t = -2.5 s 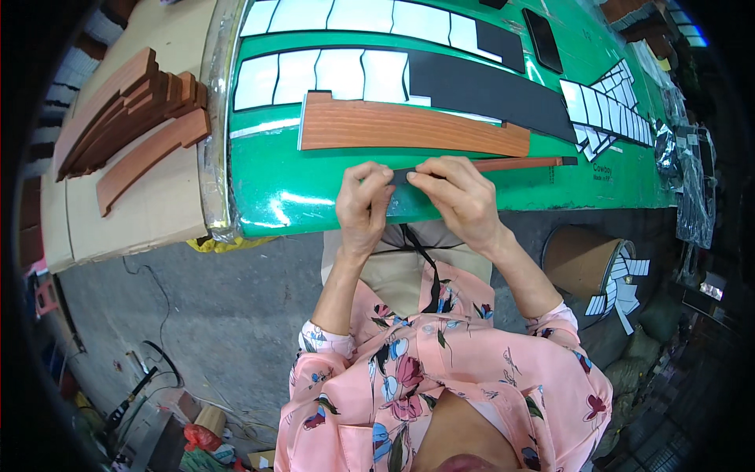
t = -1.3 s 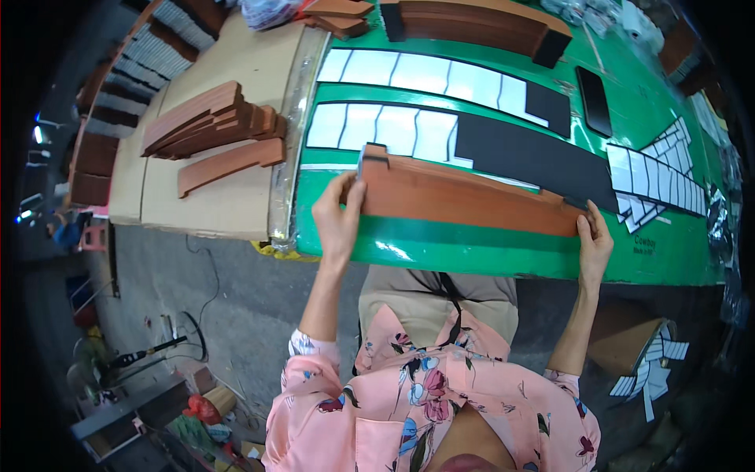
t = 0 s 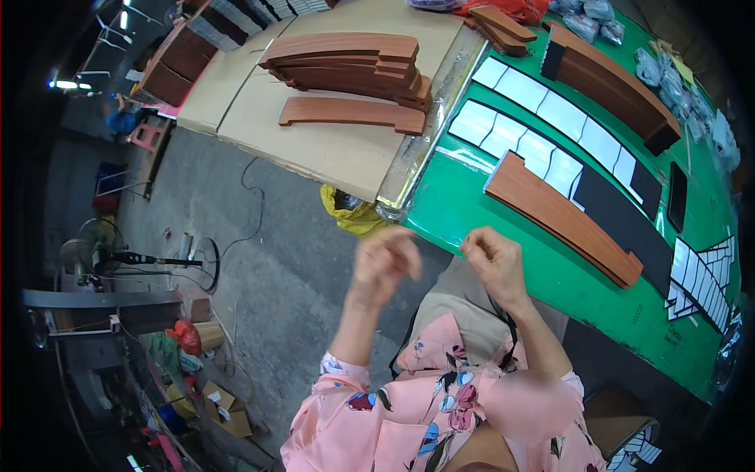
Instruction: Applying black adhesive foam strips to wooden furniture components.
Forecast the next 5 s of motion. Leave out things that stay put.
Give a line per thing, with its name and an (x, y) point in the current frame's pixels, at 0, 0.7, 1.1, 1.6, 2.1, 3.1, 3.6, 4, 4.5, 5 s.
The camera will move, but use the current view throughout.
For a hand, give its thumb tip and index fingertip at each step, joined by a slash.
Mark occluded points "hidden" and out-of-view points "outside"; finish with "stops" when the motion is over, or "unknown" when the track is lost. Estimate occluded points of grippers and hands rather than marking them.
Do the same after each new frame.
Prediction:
curved wooden panel: (352, 112) (361, 118) (346, 140) (331, 100) (327, 108) (548, 264) (541, 267) (553, 265) (569, 263) (584, 279)
left hand: (391, 244)/(418, 224) (350, 129)/(356, 110) (360, 144)/(356, 126) (356, 112)/(349, 103) (346, 120)/(345, 104) (484, 175)/(516, 162) (398, 108)/(397, 109) (399, 97)/(396, 98) (486, 238)/(493, 190) (499, 245)/(500, 221)
right hand: (464, 248)/(466, 252) (447, 296)/(446, 286) (476, 292)/(473, 286) (482, 292)/(479, 286) (487, 291)/(484, 283) (581, 304)/(587, 292) (581, 305)/(588, 292) unknown

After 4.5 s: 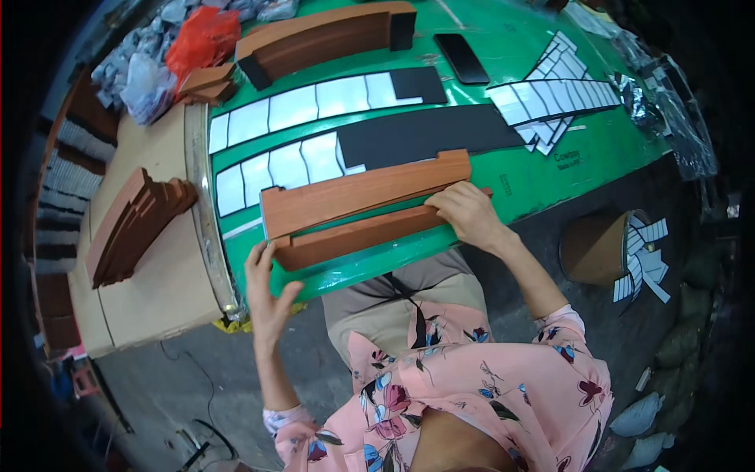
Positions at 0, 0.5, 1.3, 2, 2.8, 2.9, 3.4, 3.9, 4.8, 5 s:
curved wooden panel: (380, 230) (409, 225) (395, 230) (398, 226) (396, 230) (395, 230) (396, 229) (398, 230) (411, 223) (411, 225)
black foam pad: hidden hidden (351, 170) (369, 199) (338, 261) stops
left hand: (301, 280)/(270, 244) (320, 271)/(300, 257) (339, 266)/(322, 254) (341, 262)/(324, 248) (343, 271)/(327, 255) (344, 271)/(328, 256) (344, 271)/(328, 256) (345, 270)/(327, 256) (335, 270)/(330, 267) (338, 275)/(330, 269)
right hand: (442, 216)/(434, 205) (470, 212)/(462, 200) (356, 173)/(356, 169) (372, 194)/(361, 194) (345, 267)/(339, 252) (345, 267)/(340, 252) (346, 267)/(339, 253) (346, 268)/(338, 254) (392, 153)/(384, 141) (407, 104)/(401, 98)

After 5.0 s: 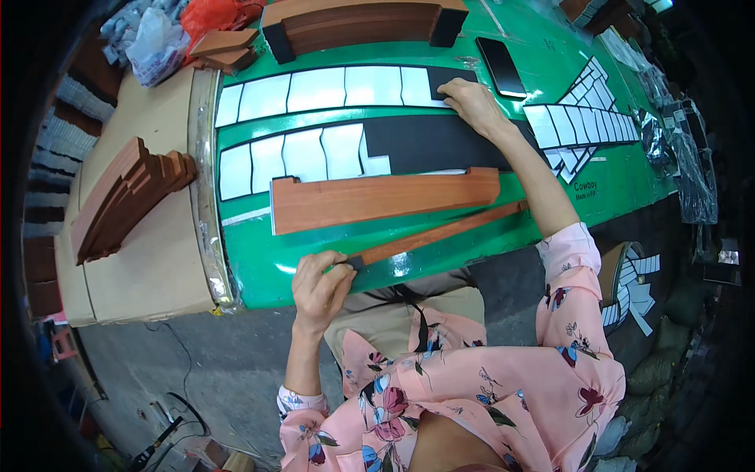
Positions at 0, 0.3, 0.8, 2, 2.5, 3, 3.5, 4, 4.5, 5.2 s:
curved wooden panel: (439, 234) (443, 233) (437, 234) (390, 235) (393, 236) (395, 235) (398, 233) (395, 234) (399, 231) (387, 189)
black foam pad: (354, 262) (352, 271) (348, 266) (290, 265) (297, 266) (299, 267) (301, 264) (285, 265) (293, 256) hidden
black foam pad: hidden (438, 93) (439, 88) (503, 213) (491, 214) (491, 214) (498, 212) (502, 212) (504, 212) hidden
left hand: (352, 273)/(346, 269) (350, 278)/(346, 278) (352, 274)/(336, 259) (481, 223)/(482, 209) (481, 223)/(478, 209) (485, 224)/(484, 209) (485, 223)/(490, 211) (478, 230)/(491, 214) (293, 267)/(277, 254) (115, 192)/(107, 146)
right hand: (448, 100)/(442, 92) (446, 98)/(445, 97) (443, 94)/(442, 91) (507, 220)/(508, 205) (500, 220)/(501, 206) (498, 221)/(498, 205) (504, 218)/(504, 204) (504, 224)/(500, 210) (509, 213)/(510, 199) (524, 185)/(523, 170)

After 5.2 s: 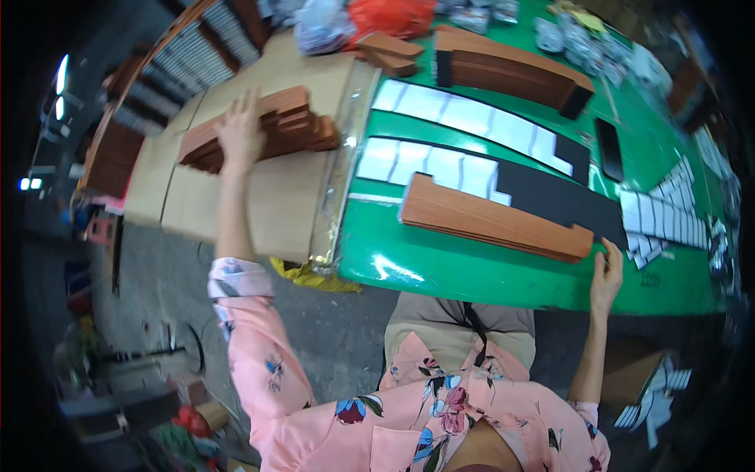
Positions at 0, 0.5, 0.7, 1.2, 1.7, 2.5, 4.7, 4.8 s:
curved wooden panel: (242, 118) (237, 137) (394, 253) (471, 288) (493, 269) (513, 274) (520, 271) (521, 271)
black foam pad: hidden hidden hidden hidden hidden (495, 181) (458, 266) (459, 265)
left hand: (247, 128)/(256, 86) (251, 154)/(253, 117) (381, 272)/(419, 232) (507, 302)/(524, 282) (414, 271)/(403, 234) (455, 276)/(444, 255) stops
right hand: (601, 252)/(603, 240) (586, 274)/(588, 261) (510, 312)/(506, 303) (551, 303)/(560, 289) (572, 267)/(579, 254) (502, 186)/(503, 184) (466, 277)/(468, 258) (467, 278)/(469, 258)

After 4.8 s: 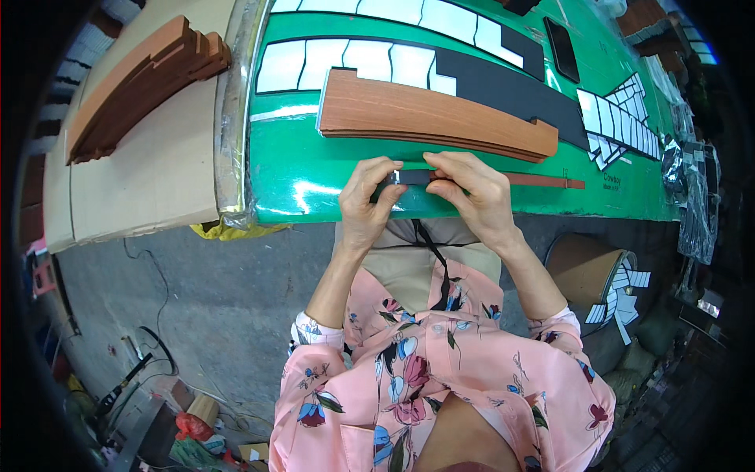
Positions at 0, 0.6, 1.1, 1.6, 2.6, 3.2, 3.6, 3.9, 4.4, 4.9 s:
curved wooden panel: (495, 178) (509, 179) (498, 184) (504, 182) (438, 175) (441, 174) (441, 174) (441, 175) (448, 174) (439, 172)
black foam pad: (414, 177) (411, 183) (406, 184) (385, 180) (327, 169) (334, 166) (335, 165) (336, 166) (319, 166) (299, 164)
black foam pad: hidden hidden hidden (510, 46) (538, 184) (529, 184) (528, 184) (528, 185) (537, 186) (529, 181)
left hand: (406, 186)/(397, 165) (408, 189)/(404, 179) (402, 199)/(404, 191) (418, 204)/(428, 181) (509, 194)/(512, 169) (514, 189)/(514, 177) (515, 190)/(515, 177) (516, 190)/(517, 176) (517, 196)/(531, 184) (344, 189)/(326, 175)
right hand: (428, 191)/(427, 166) (426, 193)/(425, 175) (519, 56)/(517, 50) (513, 51)/(512, 51) (545, 191)/(546, 177) (539, 194)/(541, 179) (537, 193)/(540, 178) (535, 195)/(539, 179) (531, 198)/(537, 183) (532, 198)/(540, 175)

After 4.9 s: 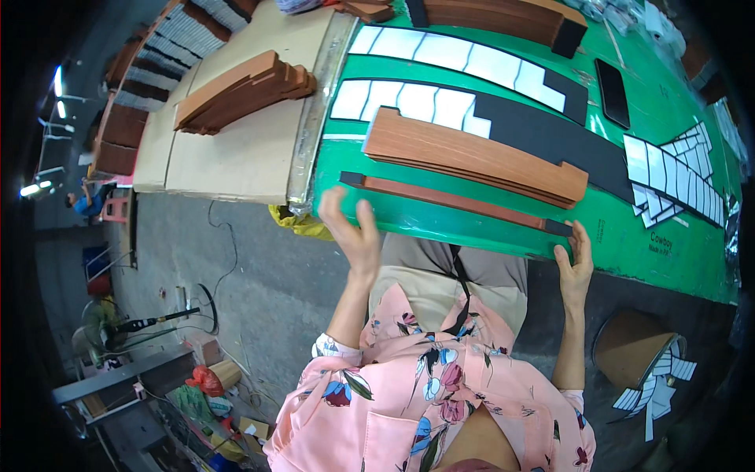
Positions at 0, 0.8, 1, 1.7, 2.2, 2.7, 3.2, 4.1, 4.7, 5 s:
curved wooden panel: (460, 203) (466, 150) stops
curved wooden panel: (224, 80) (224, 80) (224, 85) (385, 217) (472, 213) (475, 207) (482, 208) (479, 209) (484, 208) (491, 210)
black foam pad: hidden hidden hidden hidden (480, 112) (504, 117) (398, 202) stops
left hand: (373, 202)/(359, 188) (264, 102)/(265, 80) (222, 106)/(226, 68) (381, 222)/(398, 199) (507, 224)/(530, 199) (358, 206)/(356, 186) (390, 209)/(385, 190) (393, 208)/(386, 190) (391, 206)/(386, 191) (393, 208)/(389, 197)
right hand: (558, 245)/(570, 223) (605, 196)/(610, 182) (603, 204)/(607, 188) (498, 118)/(496, 109) (485, 116)/(487, 117) (505, 117)/(495, 116) (403, 210)/(402, 194) (400, 207)/(397, 193) (409, 211)/(408, 193) (413, 215)/(406, 205)

